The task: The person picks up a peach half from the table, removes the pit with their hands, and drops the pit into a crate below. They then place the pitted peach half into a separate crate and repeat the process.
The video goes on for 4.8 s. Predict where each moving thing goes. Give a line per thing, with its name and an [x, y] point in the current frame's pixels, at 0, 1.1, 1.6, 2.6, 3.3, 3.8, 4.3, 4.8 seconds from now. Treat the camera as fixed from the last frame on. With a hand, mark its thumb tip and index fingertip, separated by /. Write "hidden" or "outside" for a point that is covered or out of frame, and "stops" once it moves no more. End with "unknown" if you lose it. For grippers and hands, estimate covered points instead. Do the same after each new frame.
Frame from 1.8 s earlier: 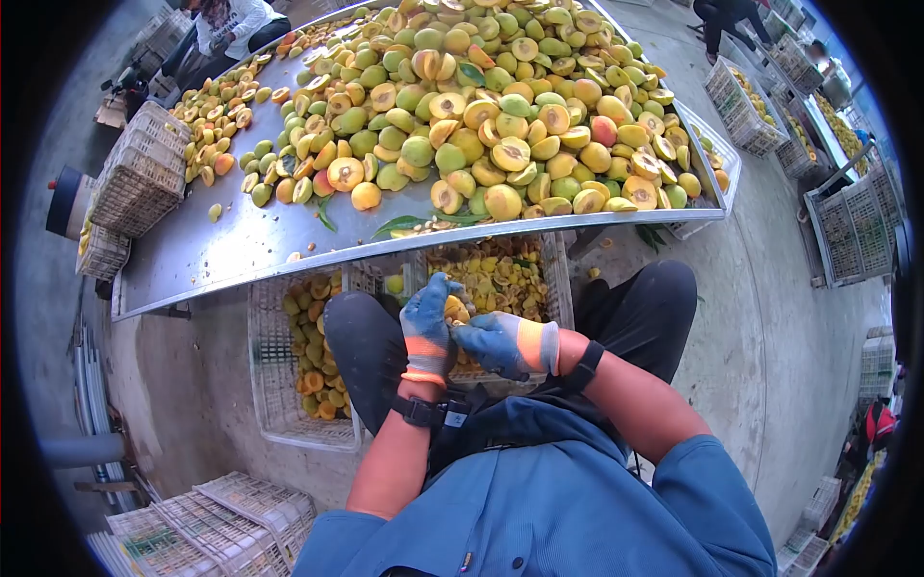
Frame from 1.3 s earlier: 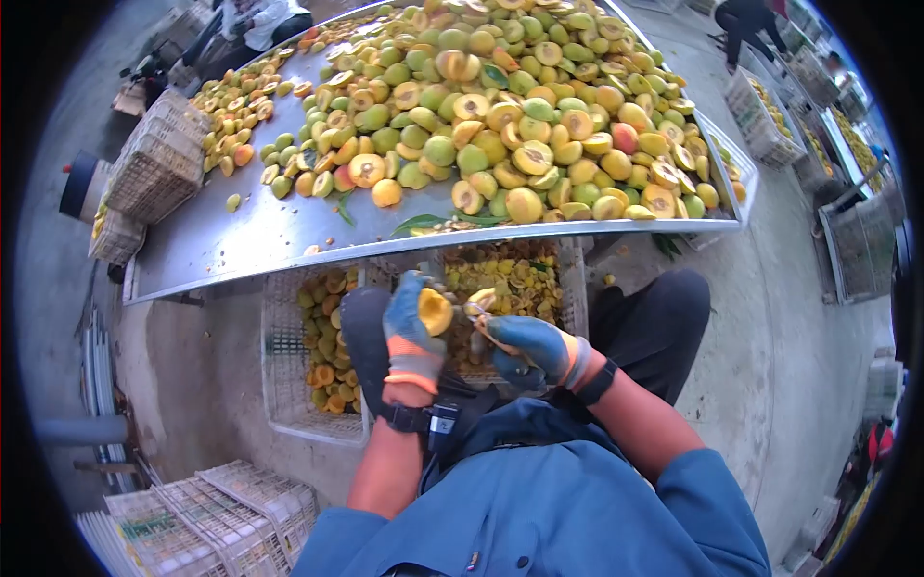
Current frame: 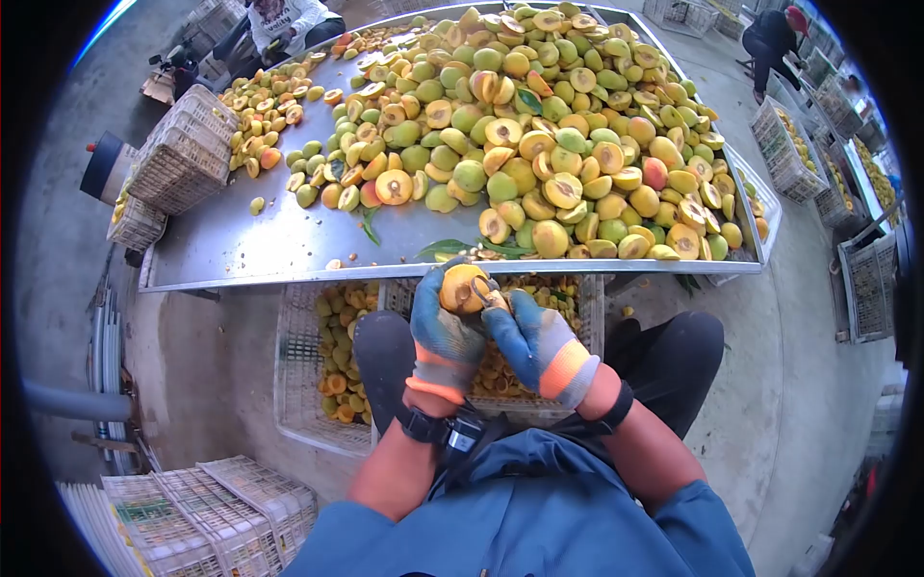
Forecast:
small pitting knife: [491, 299] [509, 370] [522, 379] [505, 303] [501, 320] [502, 327] [504, 350] [517, 378]
orange-yellow peach half: [463, 288] [471, 319] hidden hidden hidden hidden hidden hidden
yellow peach half: [494, 225] [494, 225] [494, 225] [490, 289] [488, 308] [491, 315] [494, 335] [509, 344]
left hand: [491, 293]/[464, 262] [460, 292]/[475, 289] [423, 247]/[408, 234] [499, 284]/[480, 260] [461, 295]/[481, 291] [473, 305]/[491, 303] [464, 292]/[497, 314] [489, 297]/[516, 328]
right hand: [493, 315]/[502, 315] [527, 365]/[521, 395] [520, 387]/[536, 385] [502, 322]/[510, 312] [499, 340]/[511, 334] [507, 344]/[510, 333] [499, 367]/[503, 371] [520, 354]/[516, 392]

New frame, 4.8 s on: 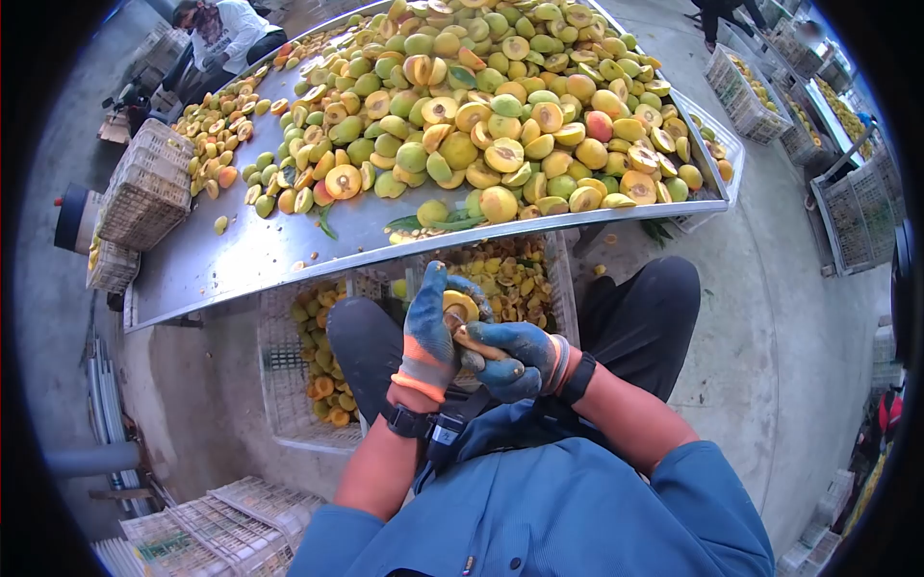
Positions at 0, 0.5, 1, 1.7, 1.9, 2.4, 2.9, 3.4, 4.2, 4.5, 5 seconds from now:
small pitting knife: [474, 342] [492, 335] [508, 331] [517, 304] [523, 308] [494, 253] [484, 275] [479, 287] [478, 302] [476, 316] [479, 326]
yellow peach half: [459, 309] [293, 313] hidden hidden hidden hidden hidden hidden hidden hidden hidden
large yellow peach half: [498, 205] [498, 205] [508, 203] [505, 207] [509, 206] [458, 246] [461, 268] [460, 278] [463, 290] [465, 302] [474, 304]
left hand: [433, 265]/[466, 293] [315, 299]/[298, 290] [512, 216]/[510, 185] [497, 210]/[480, 181] [523, 215]/[500, 190] [429, 243]/[455, 223] [422, 262]/[453, 242] [432, 274]/[452, 254] [436, 283]/[455, 268] [454, 287]/[458, 279] [447, 283]/[465, 282]
right hand: [474, 318]/[475, 356] [490, 344]/[511, 341] [505, 339]/[515, 331] [508, 314]/[520, 308] [518, 320]/[529, 315] [494, 269]/[505, 275] [482, 290]/[494, 286] [480, 299]/[489, 292] [484, 318]/[479, 307] [479, 334]/[481, 341] [483, 333]/[484, 359]

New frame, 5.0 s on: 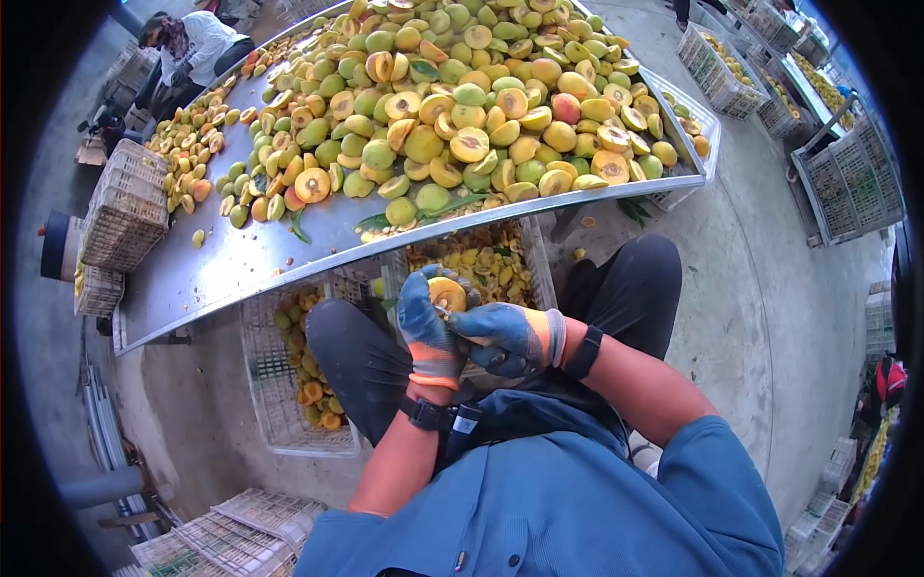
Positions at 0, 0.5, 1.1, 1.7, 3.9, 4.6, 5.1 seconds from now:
small pitting knife: [450, 319] [471, 340] [482, 314] [422, 264] [447, 340] [450, 277] [428, 271]
large yellow peach half: [445, 297] [314, 313] hidden hidden hidden hidden hidden
yellow-green peach half: [393, 188] [393, 188] [394, 186] [397, 261] hidden hidden hidden
yellow-green peach half: [401, 212] [401, 212] [401, 212] [401, 212] [401, 212] [376, 202] [397, 266]
left hand: [416, 278]/[435, 275] [319, 301]/[305, 292] [405, 179]/[381, 181] [383, 249]/[396, 241] [288, 300]/[278, 298] [355, 193]/[373, 183] [377, 268]/[395, 236]
right hand: [456, 326]/[459, 351] [464, 346]/[484, 349] [481, 322]/[497, 321] [425, 283]/[437, 272] [445, 345]/[467, 342] [453, 298]/[462, 299] [426, 284]/[435, 288]

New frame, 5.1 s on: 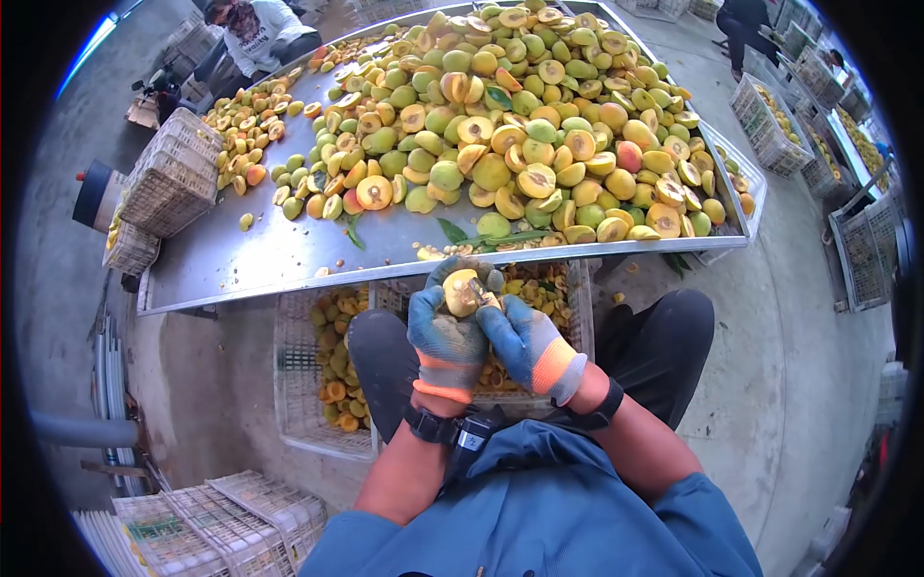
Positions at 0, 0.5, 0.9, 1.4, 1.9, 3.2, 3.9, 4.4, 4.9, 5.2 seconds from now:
small pitting knife: [489, 300] [488, 320] [488, 336] [498, 365] [507, 356] [499, 298] [493, 323] [487, 341] [501, 366] [502, 369]
yellow-green peach half: [462, 291] [473, 306] [478, 322] [485, 336] [343, 314] hidden hidden hidden hidden hidden
green-skinned peach half: [494, 226] [494, 226] [494, 226] [494, 226] [494, 226] [466, 288] [479, 306] [484, 321] [489, 328] [372, 318]
green leaf: [520, 237] [520, 237] [520, 237] [520, 237] [520, 237] [503, 273] [504, 305] [502, 332] [506, 344] hidden
left hand: [441, 291]/[464, 263] [445, 278]/[477, 285] [445, 293]/[475, 303] [457, 301]/[489, 324] [344, 292]/[344, 290] [473, 288]/[467, 266] [457, 294]/[480, 290] [458, 297]/[488, 305] [470, 303]/[498, 315] [359, 299]/[362, 294]
right hand: [486, 313]/[492, 317] [487, 339]/[486, 332] [481, 356]/[485, 361] [493, 348]/[497, 378] [502, 365]/[519, 365] [499, 312]/[504, 318] [494, 339]/[488, 340] [492, 350]/[494, 374] [496, 350]/[495, 380] [505, 372]/[518, 378]

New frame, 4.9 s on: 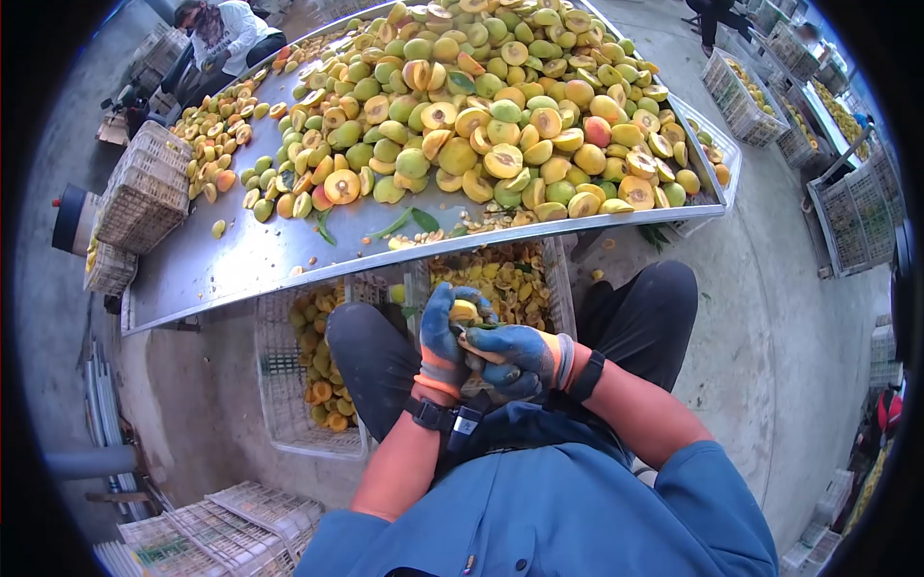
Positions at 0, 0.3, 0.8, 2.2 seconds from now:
small pitting knife: [478, 349] [481, 353] [500, 338] [465, 305]
green-skinned peach half: [463, 312] [346, 310] hidden hidden
green-skinned peach half: [387, 189] [387, 189] hidden [436, 296]
left hand: [442, 287]/[471, 297] [331, 293]/[333, 288] [423, 170]/[406, 139] [428, 301]/[433, 269]
right hand: [472, 333]/[474, 364] [484, 356]/[498, 360] [496, 345]/[511, 341] [463, 319]/[474, 317]

